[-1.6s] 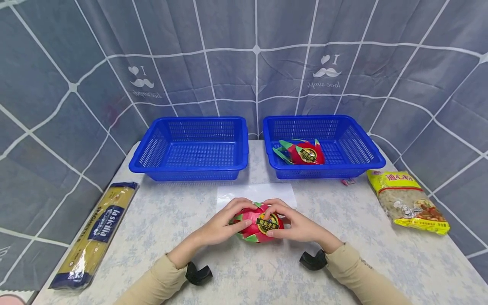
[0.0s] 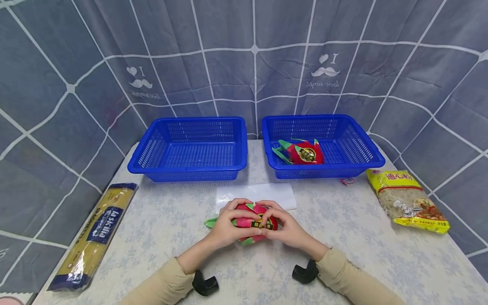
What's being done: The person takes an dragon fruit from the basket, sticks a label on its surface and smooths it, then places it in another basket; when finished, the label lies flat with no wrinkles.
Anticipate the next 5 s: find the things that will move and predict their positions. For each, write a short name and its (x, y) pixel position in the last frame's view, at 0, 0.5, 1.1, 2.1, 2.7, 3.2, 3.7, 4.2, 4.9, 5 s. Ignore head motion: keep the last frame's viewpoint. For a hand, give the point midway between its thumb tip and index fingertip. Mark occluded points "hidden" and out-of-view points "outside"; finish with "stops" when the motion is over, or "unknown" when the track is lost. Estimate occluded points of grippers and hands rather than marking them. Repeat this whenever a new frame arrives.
right hand: (260, 230) (261, 222) (262, 220) (262, 231) (260, 228) (259, 232) (254, 232) (258, 224) (257, 229) (257, 228)

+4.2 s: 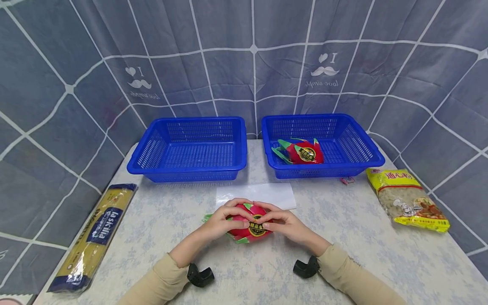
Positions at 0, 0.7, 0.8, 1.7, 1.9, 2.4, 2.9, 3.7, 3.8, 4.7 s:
left hand: (248, 223) (248, 228) (249, 227) (249, 227) (250, 227) (250, 233) (249, 226) (250, 228) (249, 226) (252, 218)
right hand: (258, 224) (257, 229) (257, 228) (256, 226) (257, 227) (260, 235) (260, 232) (260, 233) (261, 231) (265, 226)

